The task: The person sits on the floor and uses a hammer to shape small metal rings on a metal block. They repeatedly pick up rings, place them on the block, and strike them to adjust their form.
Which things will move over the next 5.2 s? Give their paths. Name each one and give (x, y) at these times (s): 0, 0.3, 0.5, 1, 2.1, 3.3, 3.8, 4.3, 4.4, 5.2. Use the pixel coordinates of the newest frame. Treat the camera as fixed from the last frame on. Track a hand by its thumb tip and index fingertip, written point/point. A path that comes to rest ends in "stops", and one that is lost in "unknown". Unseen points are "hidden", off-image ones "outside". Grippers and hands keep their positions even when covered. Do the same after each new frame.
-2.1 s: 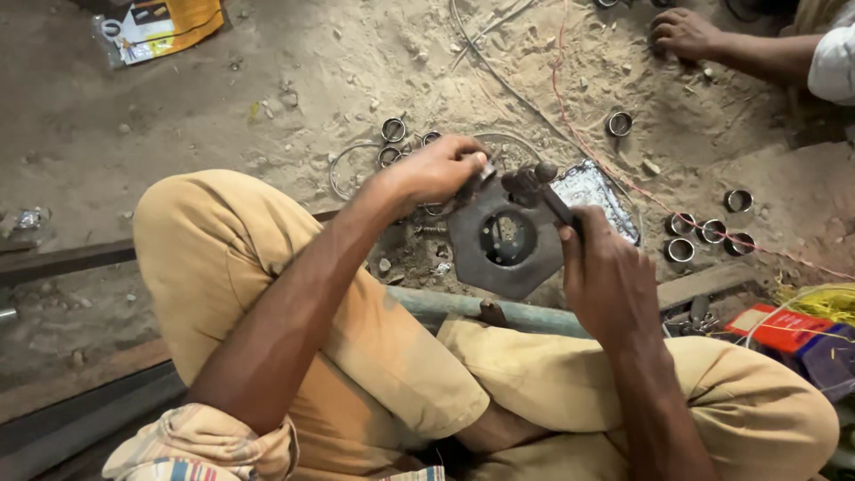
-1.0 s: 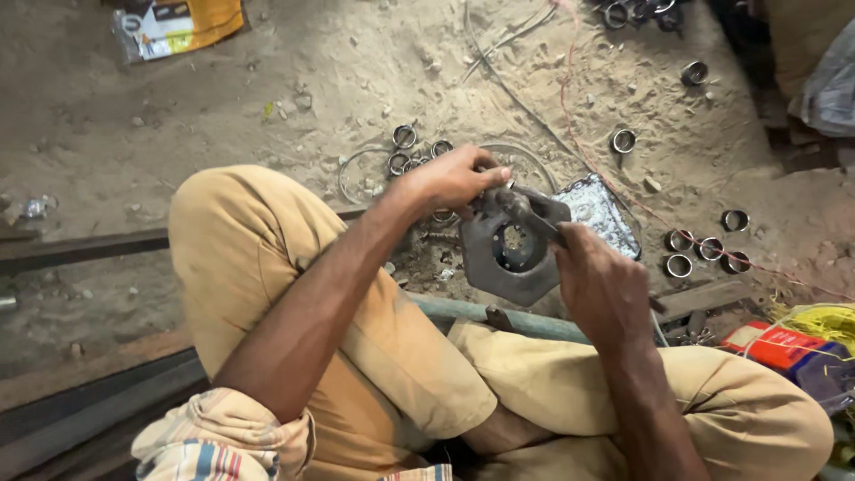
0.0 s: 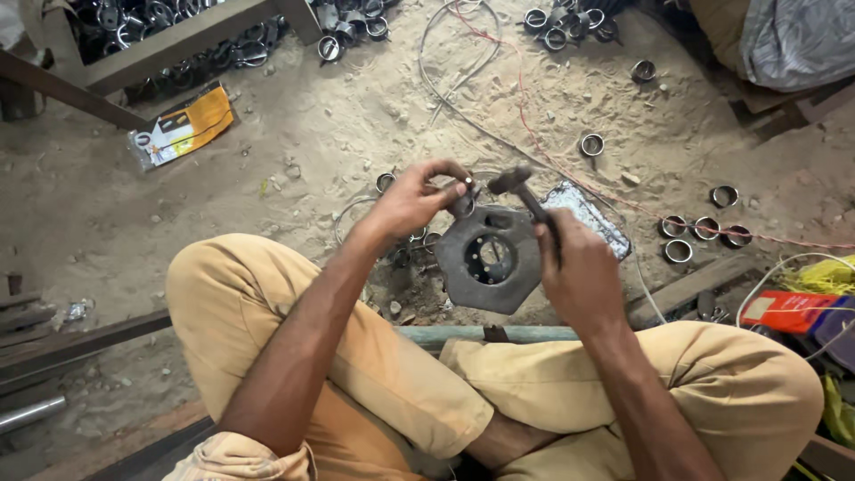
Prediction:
small metal hammer: (532, 204) (511, 216) (513, 217) (511, 221) (539, 208) (519, 233) (497, 267) (505, 262) stops
metal ring assembly with pin: (462, 202) (461, 209) (459, 210) (460, 210) (474, 165) (465, 169) (470, 169) (495, 197) (498, 205) (499, 211)
left hand: (465, 190)/(469, 185) (459, 222)/(475, 181) (450, 230)/(476, 188) (451, 229)/(471, 187) (464, 188)/(473, 139) (454, 170)/(475, 142) (457, 159)/(466, 144) (493, 183)/(500, 196) (501, 192)/(505, 195) (507, 207)/(499, 192)
right hand: (542, 225)/(545, 219) (525, 238)/(531, 233) (527, 238)/(532, 230) (527, 241)/(530, 229) (549, 225)/(557, 229) (528, 243)/(538, 218) (509, 261)/(533, 226) (522, 227)/(521, 205) (516, 230)/(511, 215) (512, 237)/(511, 231)

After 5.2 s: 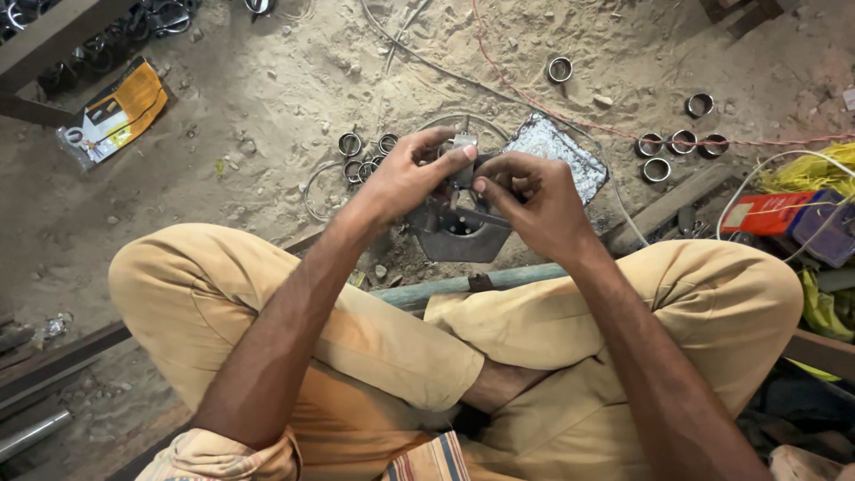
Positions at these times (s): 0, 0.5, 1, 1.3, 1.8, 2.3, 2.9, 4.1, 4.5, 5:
metal ring assembly with pin: (462, 159) (463, 162) (466, 158) (460, 150) (462, 161) (460, 153) (459, 148) (473, 165) (478, 183) (481, 181)
left hand: (470, 154)/(462, 138) (470, 153)/(465, 137) (459, 139)/(481, 147) (453, 132)/(472, 140) (466, 152)/(465, 138) (456, 131)/(472, 149) (448, 132)/(472, 121) (467, 143)/(483, 162) (481, 171)/(485, 173) (482, 172)/(482, 176)
right hand: (480, 186)/(478, 179) (483, 183)/(484, 178) (517, 144)/(518, 149) (501, 166)/(496, 153) (478, 188)/(480, 181) (487, 175)/(491, 167) (482, 187)/(478, 163) (500, 164)/(508, 151) (499, 169)/(506, 156) (500, 169)/(507, 163)

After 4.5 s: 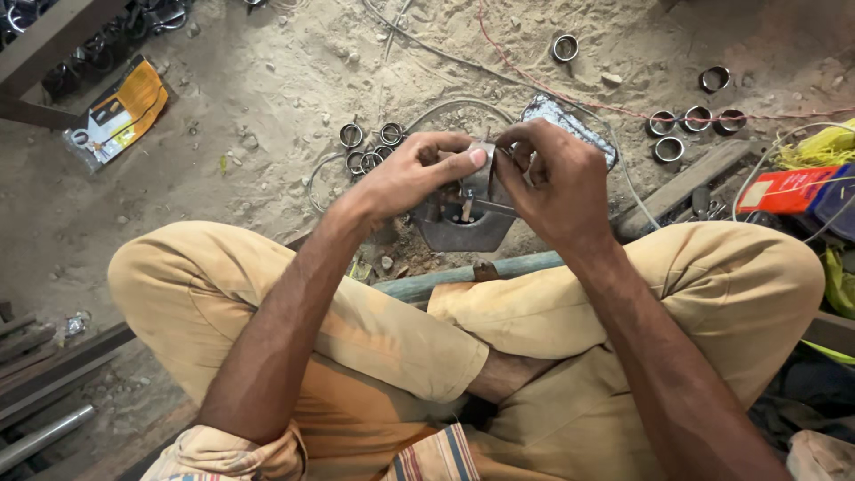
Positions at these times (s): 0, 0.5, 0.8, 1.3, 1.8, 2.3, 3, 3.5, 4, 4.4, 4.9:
metal ring assembly with pin: (477, 170) (480, 168) (480, 168) (446, 127) (450, 119) (450, 114) (475, 135) (478, 153) (479, 154) (476, 150) (478, 157)
left hand: (479, 157)/(485, 159) (480, 158)/(482, 162) (478, 155)/(490, 167) (421, 103)/(452, 122) (444, 133)/(457, 91) (460, 146)/(446, 73) (472, 170)/(467, 89) (474, 191)/(485, 108) (477, 191)/(487, 107) (477, 179)/(468, 94) (471, 170)/(470, 103)
right hand: (498, 154)/(504, 140) (499, 154)/(506, 148) (497, 153)/(510, 151) (545, 108)/(542, 114) (503, 136)/(503, 125) (515, 129)/(514, 99) (515, 136)/(509, 124) (500, 146)/(504, 136) (504, 143)/(502, 134) (501, 148)/(502, 121) (502, 145)/(509, 133)

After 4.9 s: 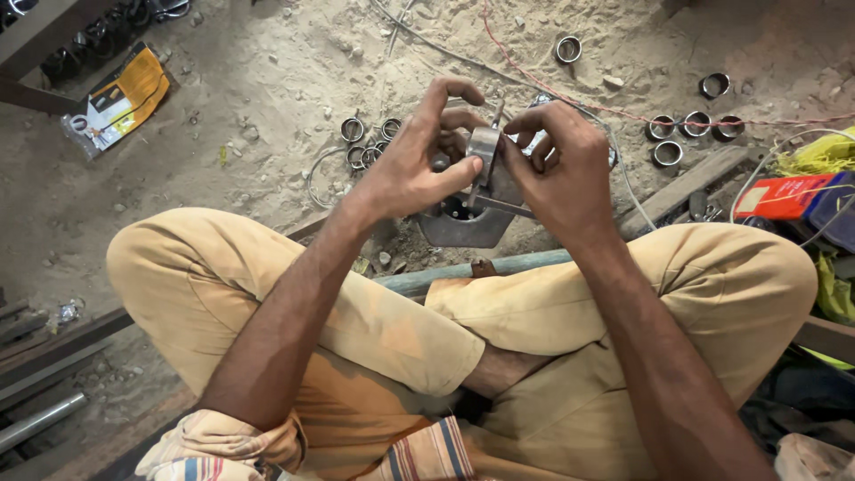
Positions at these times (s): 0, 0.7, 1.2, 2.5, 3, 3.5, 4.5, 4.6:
left hand: (475, 168)/(476, 100) (473, 167)/(475, 94) (487, 182)/(490, 101) (485, 189)/(498, 116) (481, 179)/(496, 109) (483, 185)/(498, 119) (479, 171)/(492, 121) (480, 172)/(491, 122)

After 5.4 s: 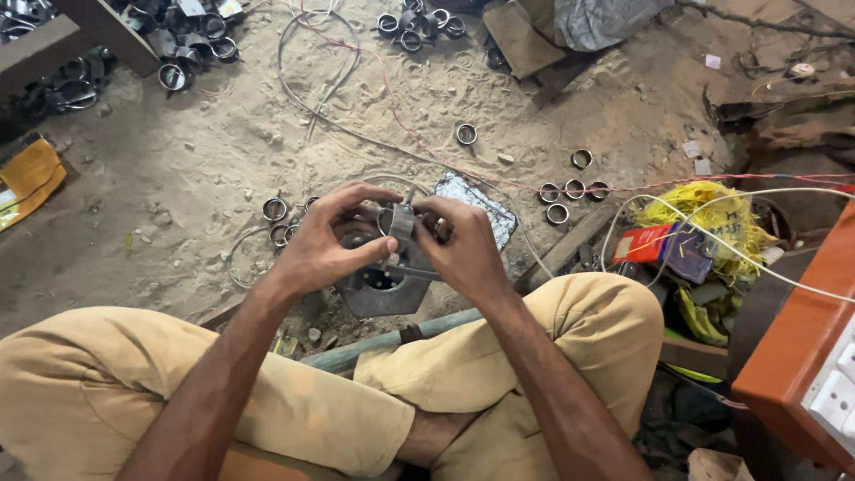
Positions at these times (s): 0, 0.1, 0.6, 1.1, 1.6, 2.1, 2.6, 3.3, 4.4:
metal ring assembly with pin: (398, 223) (400, 226) (403, 234) (407, 234) (409, 233) (388, 211) (400, 228) (402, 228) (365, 200)
left hand: (394, 251)/(400, 202) (392, 252)/(401, 203) (398, 260)/(403, 210) (399, 264)/(405, 200) (402, 261)/(413, 201) (385, 230)/(389, 182) (395, 253)/(403, 199) (394, 254)/(404, 201) (338, 198)/(363, 172)
right hand: (413, 226)/(414, 208) (409, 231)/(412, 214) (419, 227)/(414, 212) (421, 225)/(421, 218) (422, 225)/(421, 214) (412, 220)/(409, 224) (412, 225)/(412, 222) (415, 225)/(413, 217) (413, 213)/(412, 212)

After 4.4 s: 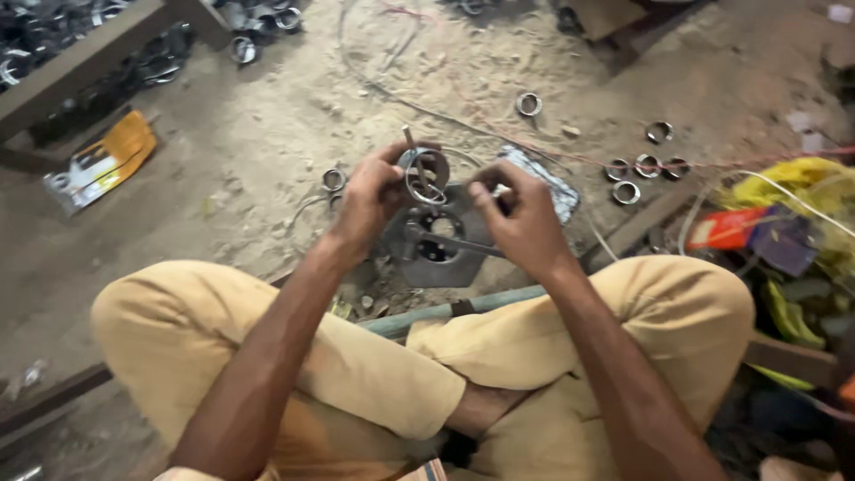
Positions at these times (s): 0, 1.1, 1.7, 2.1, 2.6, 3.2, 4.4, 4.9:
metal ring assembly with pin: (425, 174) (431, 187) (440, 186) (441, 190) (437, 188) (433, 187) (448, 199) (438, 188)
left hand: (398, 171)/(424, 144) (406, 182)/(439, 161) (423, 174)/(440, 161) (426, 181)/(446, 169) (421, 172)/(431, 163) (413, 167)/(429, 161) (429, 188)/(453, 180) (420, 173)/(438, 164)
right hand: (474, 188)/(473, 188) (471, 194)/(469, 183) (456, 217)/(457, 204) (455, 216)/(455, 206) (460, 213)/(459, 200) (456, 218)/(446, 178) (449, 232)/(455, 220) (459, 221)/(454, 203)

